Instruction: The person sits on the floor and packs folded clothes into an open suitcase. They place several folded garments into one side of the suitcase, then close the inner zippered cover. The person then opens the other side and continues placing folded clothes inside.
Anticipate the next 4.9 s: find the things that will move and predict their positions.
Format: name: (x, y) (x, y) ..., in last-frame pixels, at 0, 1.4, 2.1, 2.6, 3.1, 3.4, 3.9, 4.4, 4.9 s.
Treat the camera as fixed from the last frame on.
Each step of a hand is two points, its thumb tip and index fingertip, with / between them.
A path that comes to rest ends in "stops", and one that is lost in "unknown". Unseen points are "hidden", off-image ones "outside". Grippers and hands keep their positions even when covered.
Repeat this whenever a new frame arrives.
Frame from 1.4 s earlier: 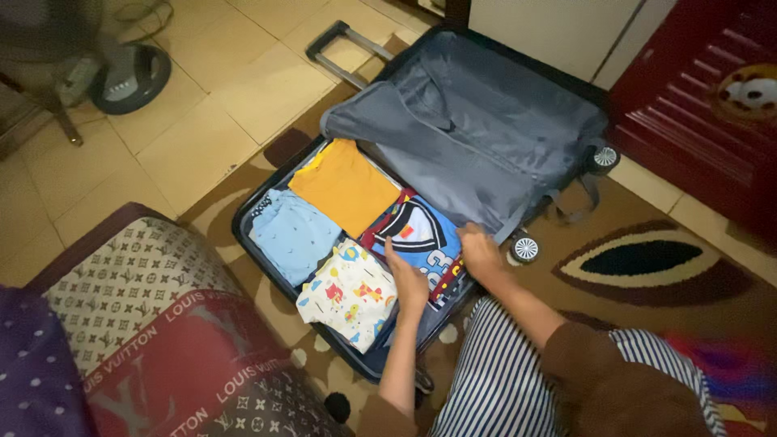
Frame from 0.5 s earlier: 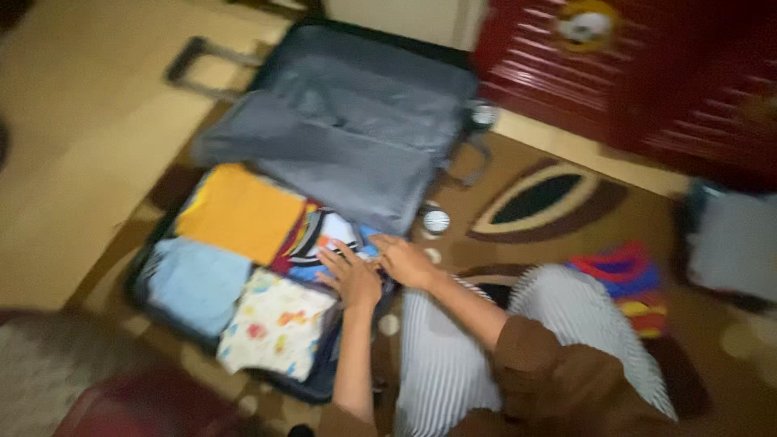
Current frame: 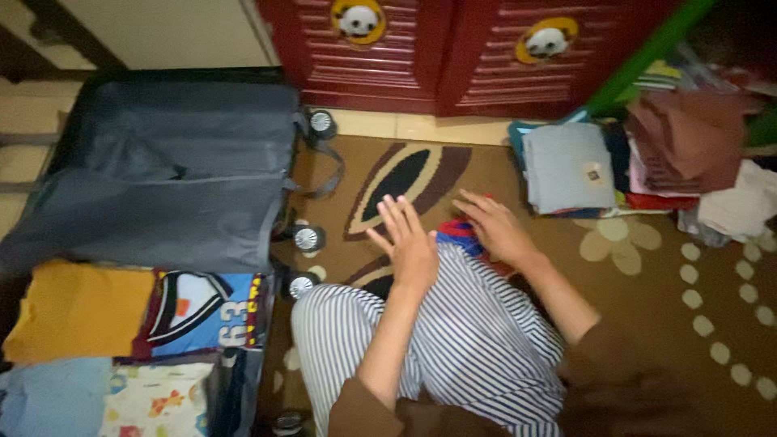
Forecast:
blue and red Superman shirt: (461, 237) (335, 225) (92, 341) (124, 302) (84, 313) (107, 310) (106, 318) (106, 318) hidden
gray zippered inner suitcase cover: (146, 225) (146, 225) (146, 225) (174, 235) (207, 222) (197, 230) (184, 242) (191, 292) (147, 349)
left hand: (434, 232)/(398, 200) (289, 248)/(333, 217) (108, 348)/(83, 349) (151, 320)/(128, 332) (160, 277)/(111, 271) (147, 279)/(127, 266) (102, 260)/(102, 262) (203, 264)/(145, 247) (34, 351)/outside
right hand: (473, 227)/(458, 205) (358, 218)/(351, 184) (164, 309)/(144, 280) (236, 216)/(246, 195) (298, 204)/(306, 201) (285, 191)/(283, 183) (199, 262)/(216, 195) (223, 401)/(196, 396) (235, 426)/(202, 421)

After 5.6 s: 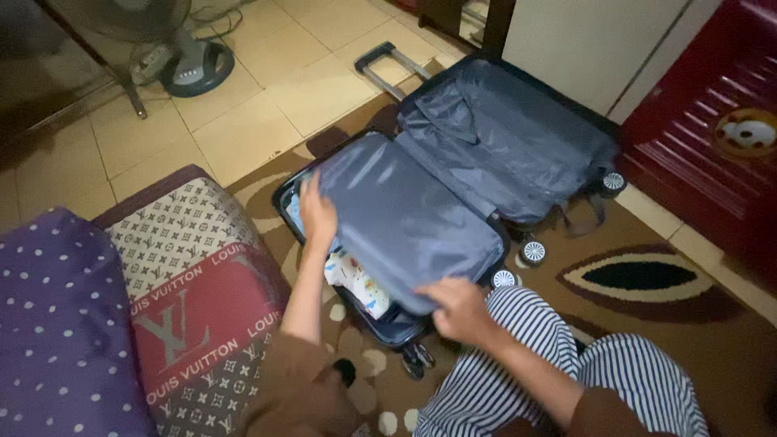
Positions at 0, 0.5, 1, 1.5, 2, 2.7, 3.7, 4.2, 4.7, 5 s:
gray zippered inner suitcase cover: (401, 218) (393, 237) (389, 230) (391, 217) (397, 223) (382, 224) (387, 222) stops
left hand: (319, 198)/(315, 170) (324, 238)/(314, 216) (314, 241)/(307, 217) (353, 217)/(345, 198) (376, 229)/(374, 208) (412, 249)/(405, 223) (409, 248)/(405, 224) (401, 267)/(399, 239) (321, 273)/(316, 267) (339, 278)/(336, 262)
right hand: (443, 305)/(420, 291) (415, 345)/(385, 318) (390, 326)/(368, 301) (369, 310)/(359, 269) (414, 285)/(409, 280) (495, 242)/(493, 237) (482, 276)/(487, 276) (407, 331)/(410, 333) (393, 331)/(399, 328) (396, 335)/(404, 335)

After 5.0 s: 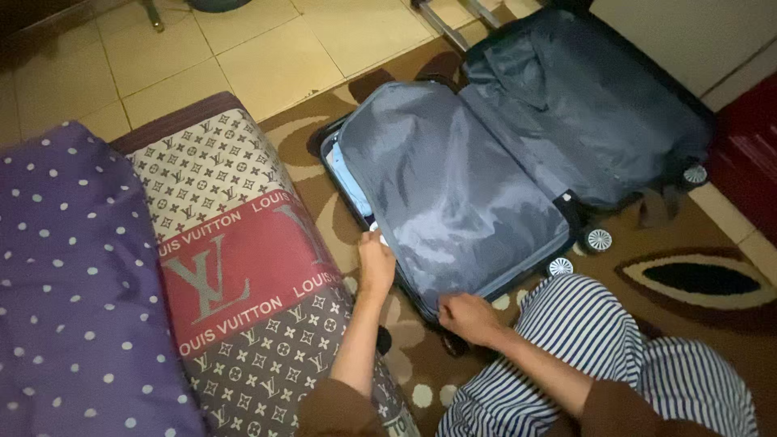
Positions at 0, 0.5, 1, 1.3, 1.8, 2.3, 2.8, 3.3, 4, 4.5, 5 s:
left hand: (383, 246)/(380, 228) (390, 230)/(382, 211) (407, 278)/(397, 252) (408, 274)/(398, 252) (398, 269)/(397, 244) (402, 268)/(406, 255) (411, 273)/(404, 255) (415, 276)/(403, 256) (414, 272)/(400, 256) (410, 269)/(401, 252) (395, 260)/(392, 238)
right hand: (443, 314)/(450, 315) (445, 313)/(447, 308) (443, 315)/(438, 311) (444, 314)/(435, 308) (443, 310)/(436, 303) (456, 319)/(449, 314) (436, 306)/(442, 301) (432, 306)/(436, 301) (429, 302)/(432, 296) (435, 308)/(437, 303) (416, 280)/(417, 278)

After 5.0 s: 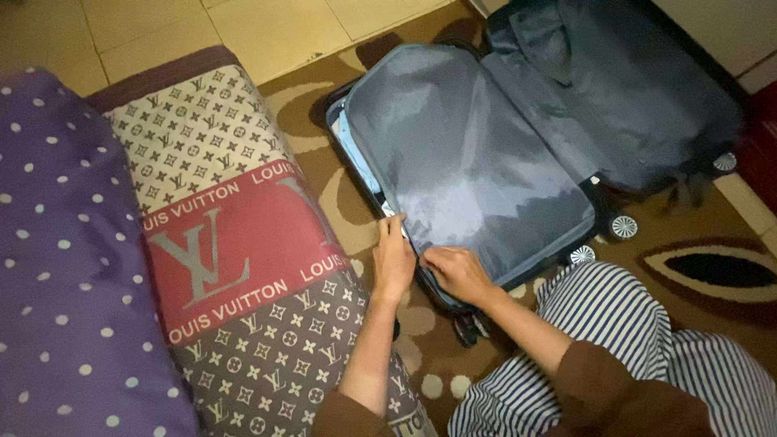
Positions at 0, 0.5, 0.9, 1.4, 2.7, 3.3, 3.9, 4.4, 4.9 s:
gray zippered inner suitcase cover: (467, 168) (467, 162) (469, 164) (470, 167) (459, 149) (452, 121) (450, 111) stops
left hand: (404, 241)/(402, 217) (402, 238)/(386, 201) (406, 238)/(385, 206) (403, 234)/(386, 204) (347, 134)/(338, 115) (352, 141)/(336, 104) (351, 136)/(339, 110) (352, 140)/(341, 117) (348, 139)/(341, 118)
right hand: (428, 264)/(429, 261) (417, 241)/(418, 236) (412, 229)/(412, 226) (404, 216)/(405, 211) (366, 150)/(363, 143) (335, 94)/(336, 78) (327, 90)/(328, 76) (333, 86)/(335, 74) (331, 89)/(335, 74)

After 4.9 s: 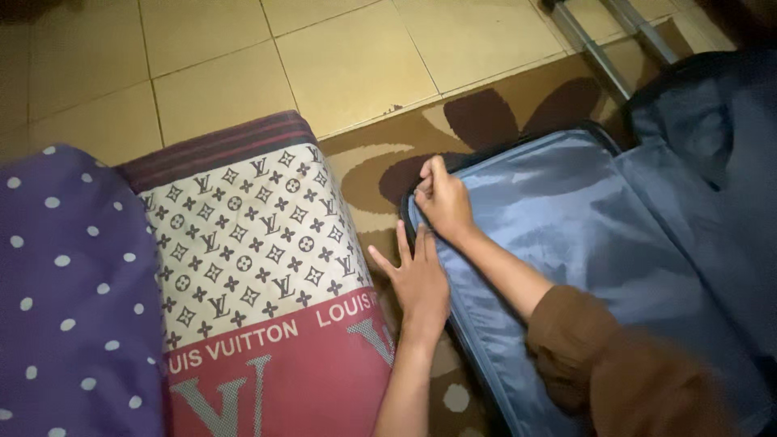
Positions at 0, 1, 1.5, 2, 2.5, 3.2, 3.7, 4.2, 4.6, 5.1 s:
dark wheeled suitcase: (662, 243) (662, 243) (662, 243) (662, 243) (662, 243) (662, 243) (662, 243) (662, 243) (655, 269) (643, 285)
gray zippered inner suitcase cover: (577, 255) (570, 256) (571, 248) (566, 246) (552, 272) (552, 253) (548, 328) stops
left hand: (431, 265)/(425, 235) (433, 267)/(425, 242) (435, 266)/(427, 243) (435, 266)/(426, 240) (435, 265)/(428, 240) (435, 268)/(429, 242) (434, 271)/(424, 239) (454, 376)/(448, 329) (450, 355)/(449, 324) (439, 358)/(426, 309)
right hand: (418, 197)/(427, 181) (423, 191)/(437, 172) (443, 175)/(451, 152) (450, 172)/(467, 149) (522, 146)/(543, 121) (580, 122)/(608, 100) (618, 253)/(632, 220) (643, 345)/(661, 307) (650, 346)/(687, 283) (628, 350)/(663, 295)

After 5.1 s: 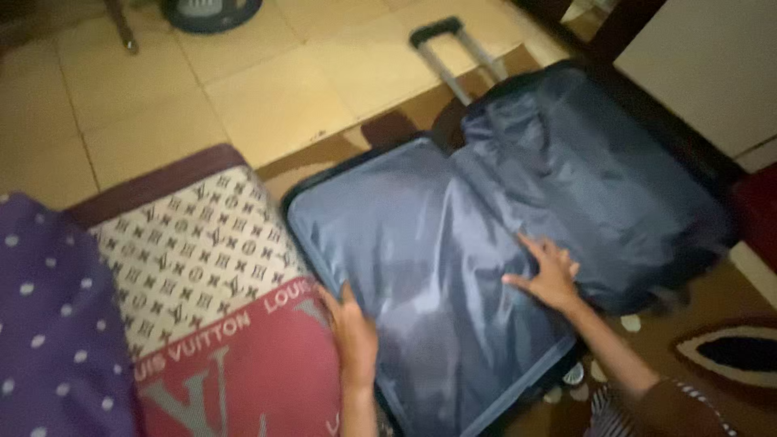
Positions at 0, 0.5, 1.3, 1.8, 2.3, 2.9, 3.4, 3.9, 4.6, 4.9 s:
left hand: (360, 319)/(343, 282) (444, 320)/(405, 278) (447, 329)/(400, 287) (382, 283)/(352, 261) (409, 297)/(390, 268) (437, 297)/(419, 266) (753, 336)/(743, 289) outside outside outside
right hand: (507, 280)/(522, 233) (381, 247)/(383, 208) (384, 181)/(389, 151) (396, 294)/(399, 259) (400, 344)/(410, 301) (478, 296)/(487, 259) (776, 347)/outside outside outside outside

